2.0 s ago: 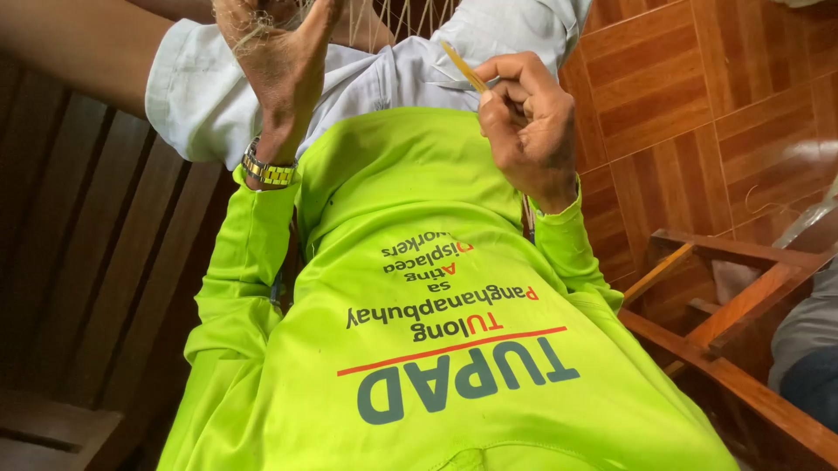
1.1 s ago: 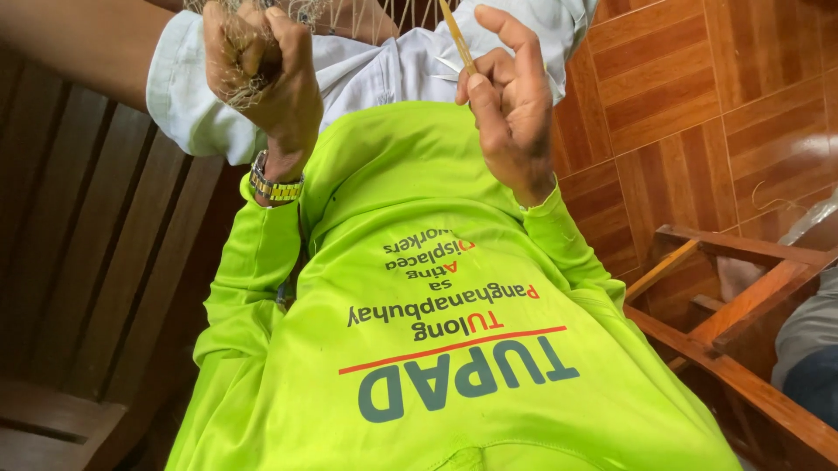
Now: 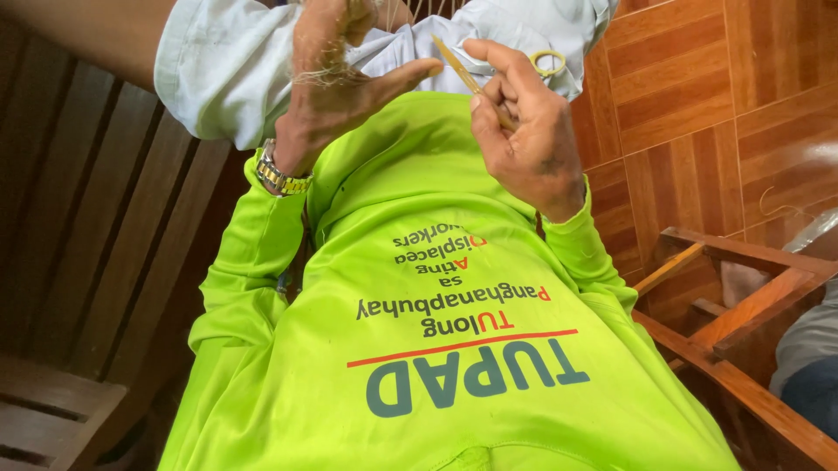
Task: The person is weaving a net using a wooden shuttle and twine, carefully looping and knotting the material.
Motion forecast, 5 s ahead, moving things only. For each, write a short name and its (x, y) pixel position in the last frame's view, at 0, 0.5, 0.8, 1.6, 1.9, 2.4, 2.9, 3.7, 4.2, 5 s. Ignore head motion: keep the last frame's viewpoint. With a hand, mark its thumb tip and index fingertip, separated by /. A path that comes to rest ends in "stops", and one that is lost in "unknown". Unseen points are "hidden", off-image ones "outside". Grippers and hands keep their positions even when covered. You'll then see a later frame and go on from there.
yellow wooden netting shuttle: (474, 85) (476, 81) (473, 83) outside outside outside outside outside (474, 2) (457, 6)
fine twine net: (327, 60) (332, 69) (347, 51) (302, 17) outside (240, 16) (269, 2) outside outside outside
left hand: (441, 58)/(392, 20) (446, 57)/(388, 44) (453, 39)/(386, 39) (263, 20)/(284, 30) (231, 23)/(261, 22) (267, 23)/(273, 18) (244, 18)/outside (273, 30)/(296, 35) (233, 8)/(256, 2) (264, 1)/(297, 37)
right hand: (477, 98)/(470, 47) (483, 92)/(466, 64) (479, 93)/(463, 71) (580, 16)/(577, 6) (676, 4)/outside (740, 4)/outside (684, 10)/outside (395, 31)/(391, 44) (447, 5)/(446, 17) (431, 11)/(426, 19)

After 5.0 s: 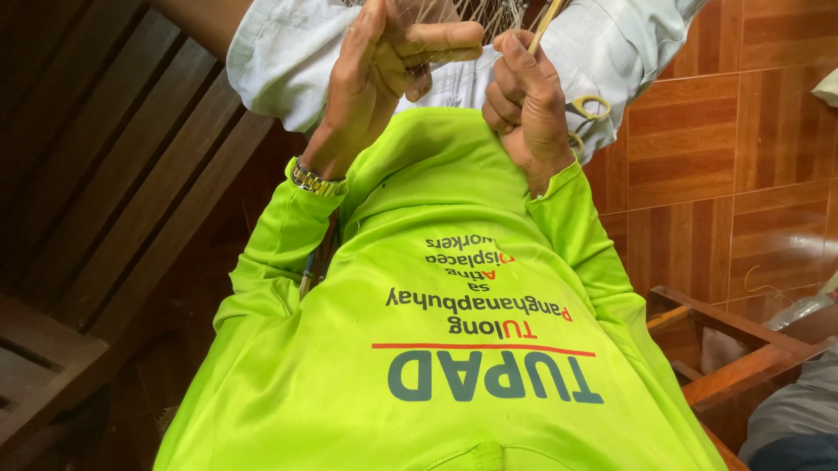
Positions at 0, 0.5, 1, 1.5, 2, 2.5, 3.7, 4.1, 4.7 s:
fine twine net: (452, 10) (457, 20) (461, 20) (478, 20) (484, 14) (478, 19) (473, 21) stops
left hand: (375, 1)/(390, 39) (423, 27)/(384, 49) (396, 5)/(406, 47) (399, 19)/(410, 35) (404, 14)/(402, 32) (405, 12)/(407, 35) (403, 14)/(427, 38) (409, 13)/(413, 41) (412, 24)/(420, 46)
right hand: (510, 41)/(502, 47) (516, 43)/(507, 51) (511, 50)/(503, 54) (511, 52)/(502, 55) (510, 49)/(502, 55) (508, 51)/(500, 56) (501, 48)/(493, 56) (499, 50)/(499, 53) (489, 54)/(494, 60)

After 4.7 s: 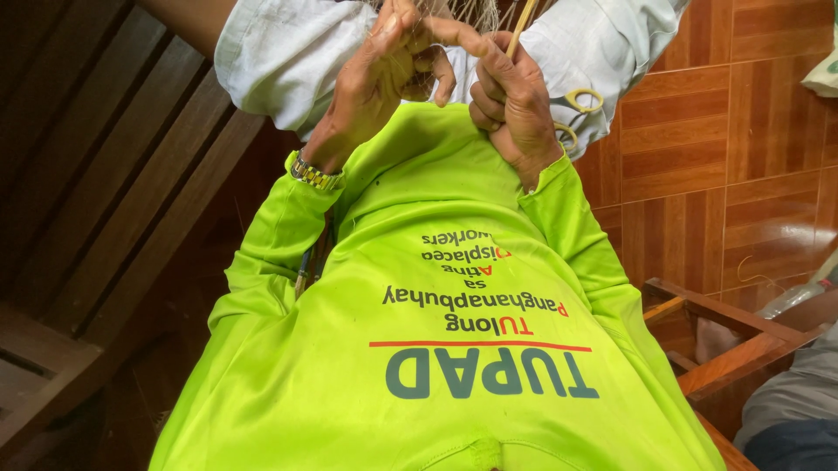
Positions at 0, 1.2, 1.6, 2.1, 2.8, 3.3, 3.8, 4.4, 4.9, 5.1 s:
yellow wooden netting shuttle: (515, 41) (489, 40) (493, 35) (490, 38) (453, 55) (428, 62) (461, 166) (373, 244) (330, 248) (298, 265)
fine twine net: (461, 12) (422, 17) (416, 23) (414, 22) (422, 26) (424, 19) (419, 31) (423, 31) (429, 28) (436, 27)
left hand: (402, 17)/(411, 40) (382, 11)/(396, 38) (385, 17)/(399, 35) (383, 16)/(397, 33) (389, 21)/(400, 32) (397, 39)/(419, 29) (390, 28)/(402, 29) (425, 55)/(388, 36) (420, 40)/(387, 32) (408, 28)/(386, 31)
right hand: (482, 47)/(487, 54) (508, 46)/(498, 40) (514, 43)/(499, 28) (510, 45)/(497, 33) (473, 65)/(460, 48) (431, 66)/(425, 46) (449, 154)/(444, 142) (372, 258)/(347, 255) (326, 258)/(295, 240) (301, 281)/(272, 279)

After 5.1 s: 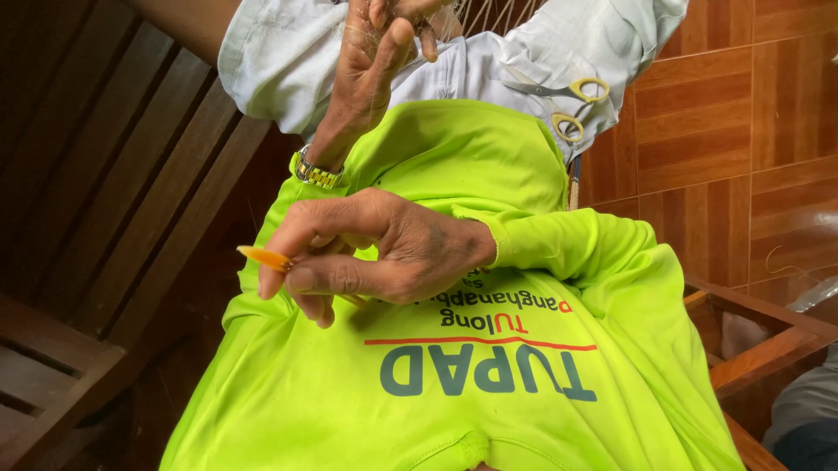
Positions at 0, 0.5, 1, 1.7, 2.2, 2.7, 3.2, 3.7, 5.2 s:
yellow wooden netting shuttle: (293, 268) (413, 246) (458, 6) outside outside (435, 1) (407, 25) (409, 92) (453, 178)
fine twine net: (432, 22) (408, 16) (411, 2) (410, 2) outside outside outside outside (420, 24)
left hand: (403, 25)/(382, 29) outside (373, 1)/outside (375, 0)/outside (370, 0)/outside outside/(389, 24) (398, 23)/(402, 35) (397, 17)/(406, 39) (380, 4)/(402, 21)
right hand: (296, 284)/(268, 282) (444, 243)/(408, 241) (511, 12)/outside outside outside outside (412, 19)/(388, 7) (384, 97)/(404, 96) (425, 168)/(401, 151)

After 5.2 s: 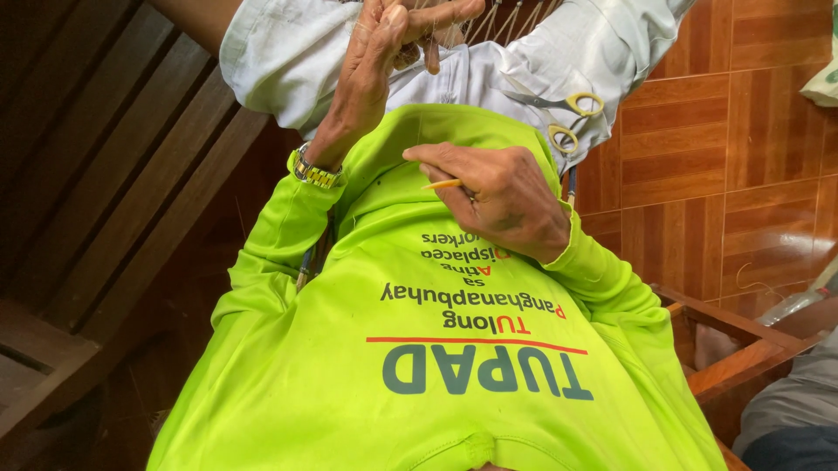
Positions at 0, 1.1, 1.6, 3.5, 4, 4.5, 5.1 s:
yellow wooden netting shuttle: (457, 183) (474, 212) (476, 188) hidden hidden (449, 19) (441, 61)
left hand: (398, 9)/(416, 28) (398, 8)/(420, 15) (393, 13)/(432, 2) (390, 8)/(450, 13) (394, 14)/(458, 14) (400, 12)/(454, 16) (418, 27)/(446, 27)
right hand: (430, 172)/(407, 154) (435, 176)/(414, 178) (455, 157)/(416, 149) unknown

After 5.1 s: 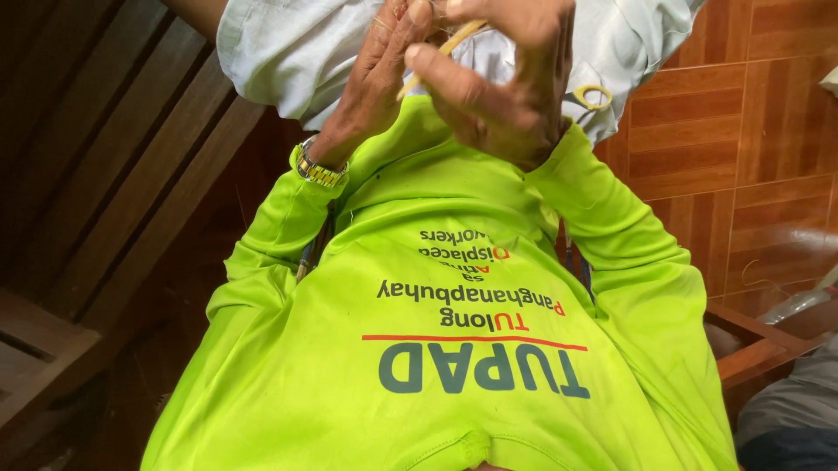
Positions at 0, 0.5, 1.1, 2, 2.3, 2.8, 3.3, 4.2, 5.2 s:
yellow wooden netting shuttle: (443, 51) (585, 147) (488, 149) (472, 187) (468, 189) (545, 120) (528, 149) (485, 178) (585, 104)
fine twine net: (436, 13) (425, 29) (436, 21) (440, 16) (441, 15) (440, 15) (440, 16) (450, 8) (446, 9)
left hand: (420, 14)/(450, 14) (390, 6)/(453, 17) outside/(442, 21) outside/(399, 52) outside/(395, 43) outside/(417, 3) outside/(411, 0) outside outside/(381, 7)
right hand: (426, 44)/(412, 50) (571, 149)/(562, 134) (459, 151)/(440, 132) (455, 175)/(433, 169) (455, 179)/(435, 175) (508, 106)/(493, 103) (487, 137)/(472, 128) (445, 167)/(429, 153) (509, 63)/(494, 71)

